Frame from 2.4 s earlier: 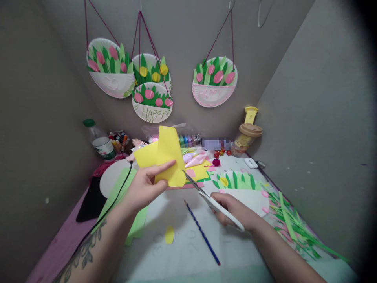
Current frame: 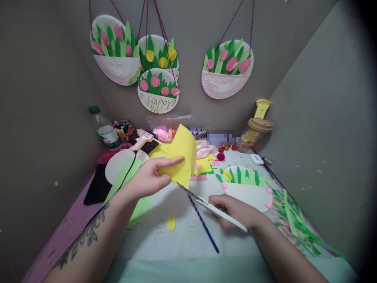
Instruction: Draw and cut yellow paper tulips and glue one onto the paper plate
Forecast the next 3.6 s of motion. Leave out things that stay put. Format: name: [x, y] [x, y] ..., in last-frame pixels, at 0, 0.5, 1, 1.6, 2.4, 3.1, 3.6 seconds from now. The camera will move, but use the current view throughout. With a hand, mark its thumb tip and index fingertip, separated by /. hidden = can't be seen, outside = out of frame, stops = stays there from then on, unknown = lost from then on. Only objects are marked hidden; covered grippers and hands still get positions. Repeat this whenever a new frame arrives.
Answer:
white-handled scissors: [209, 206] [210, 201] [210, 197] [207, 197] [202, 197] stops
yellow paper sheet: [180, 154] [177, 150] [174, 147] [166, 149] [165, 150] stops
left hand: [169, 177]/[184, 159] [170, 173]/[179, 153] [175, 170]/[175, 149] [176, 167]/[169, 149] [177, 170]/[167, 150] [178, 171]/[168, 152] [179, 173]/[168, 154]
right hand: [224, 225]/[219, 216] [224, 221]/[220, 211] [223, 219]/[221, 208] [216, 219]/[213, 210] [205, 224]/[203, 212] stops

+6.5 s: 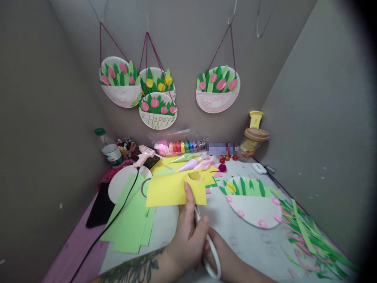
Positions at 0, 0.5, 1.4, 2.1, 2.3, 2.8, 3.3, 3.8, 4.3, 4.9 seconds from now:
white-handled scissors: [203, 230] [198, 218] [202, 216] [202, 216] [202, 216] [205, 213] [206, 214] [207, 214] [209, 215] [211, 205]
yellow paper sheet: [176, 189] [147, 152] [168, 158] [168, 157] [170, 163] [169, 160] [177, 166] [178, 165] [174, 168] [178, 168]
left hand: [204, 216]/[187, 186] [162, 167]/[156, 160] [173, 177]/[172, 167] [170, 172]/[166, 160] [173, 175]/[171, 164] [170, 174]/[168, 163] [178, 182]/[180, 172] [175, 183]/[178, 174] [173, 185]/[178, 174] [167, 175]/[159, 161]
right hand: [201, 240]/[182, 232] [203, 247]/[195, 239] [212, 244]/[205, 239] [215, 244]/[206, 236] [209, 248]/[204, 236] [208, 243]/[202, 230] [209, 247]/[206, 232] [219, 247]/[210, 233] [220, 240]/[217, 228] [214, 224]/[219, 219]

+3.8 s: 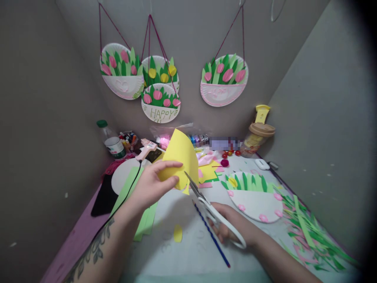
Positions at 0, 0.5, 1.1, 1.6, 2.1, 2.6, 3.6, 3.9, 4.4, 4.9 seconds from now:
white-handled scissors: [208, 207] [211, 208] [212, 198] [217, 190] [221, 183] [241, 179] [255, 174] [231, 173] [226, 188] [209, 207]
yellow paper sheet: [180, 159] [176, 161] [180, 161] [187, 177] [180, 176] [189, 180] [216, 170] [196, 176] stops
small yellow paper tulip cutout: hidden hidden hidden hidden hidden hidden [161, 163] [188, 181] [192, 172] [184, 168]
left hand: [178, 176]/[181, 167] [176, 177]/[181, 167] [169, 168]/[161, 154] [183, 181]/[185, 178] [172, 170]/[165, 156] [169, 166]/[168, 167] [163, 161]/[162, 161] [184, 174]/[185, 178] [193, 172]/[188, 170] [184, 166]/[180, 160]
right hand: [220, 238]/[211, 224] [221, 232]/[218, 220] [215, 216]/[220, 212] [214, 202]/[218, 203] [217, 191]/[217, 193] [220, 190]/[228, 181] [236, 181]/[245, 178] [221, 178]/[232, 178] [230, 207]/[217, 204] [210, 235]/[210, 222]

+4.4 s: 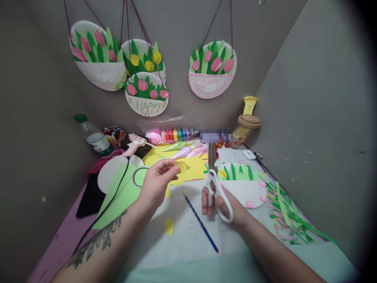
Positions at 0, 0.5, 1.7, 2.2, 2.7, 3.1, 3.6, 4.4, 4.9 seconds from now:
white-handled scissors: [214, 181] [198, 200] [200, 195] stops
small yellow paper tulip cutout: [181, 167] [172, 164] [185, 175] [184, 174] stops
left hand: [181, 167]/[177, 165] [172, 162]/[169, 156] [187, 175]/[181, 167] [185, 174]/[178, 166] [184, 172]/[177, 165] [186, 175]/[180, 169] [184, 172]/[178, 167] [184, 173]/[176, 166] [183, 172]/[174, 165]
right hand: [217, 199]/[206, 197] [199, 226]/[199, 214] [198, 214]/[198, 208] [199, 216]/[202, 208] [199, 217]/[200, 208] [198, 214]/[199, 208] [198, 218]/[201, 210] [206, 219]/[201, 208] [207, 218]/[203, 209]

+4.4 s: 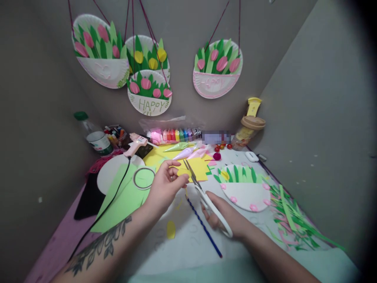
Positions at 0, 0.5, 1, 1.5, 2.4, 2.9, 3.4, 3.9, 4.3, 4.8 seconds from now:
small yellow paper tulip cutout: [188, 175] [186, 175] [186, 176] [186, 176] [185, 176] [184, 175] [181, 174] stops

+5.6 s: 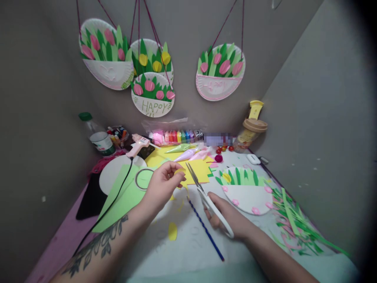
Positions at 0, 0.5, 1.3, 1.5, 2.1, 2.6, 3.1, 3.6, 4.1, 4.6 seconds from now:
left hand: [185, 173]/[183, 173] [189, 175]/[184, 178] [189, 176]/[184, 180] [188, 176]/[185, 179] [185, 173]/[182, 171] [186, 173]/[182, 171] [183, 173]/[179, 171] [182, 169]/[177, 170] [184, 171]/[176, 169] [189, 175]/[180, 170]
right hand: [212, 224]/[210, 212] [212, 226]/[209, 214] [211, 225]/[208, 214] [211, 221]/[210, 212] [211, 219]/[209, 210] [213, 219]/[210, 209] [211, 215]/[210, 206] [210, 219]/[207, 209] [205, 224]/[203, 213] [199, 221]/[201, 212]

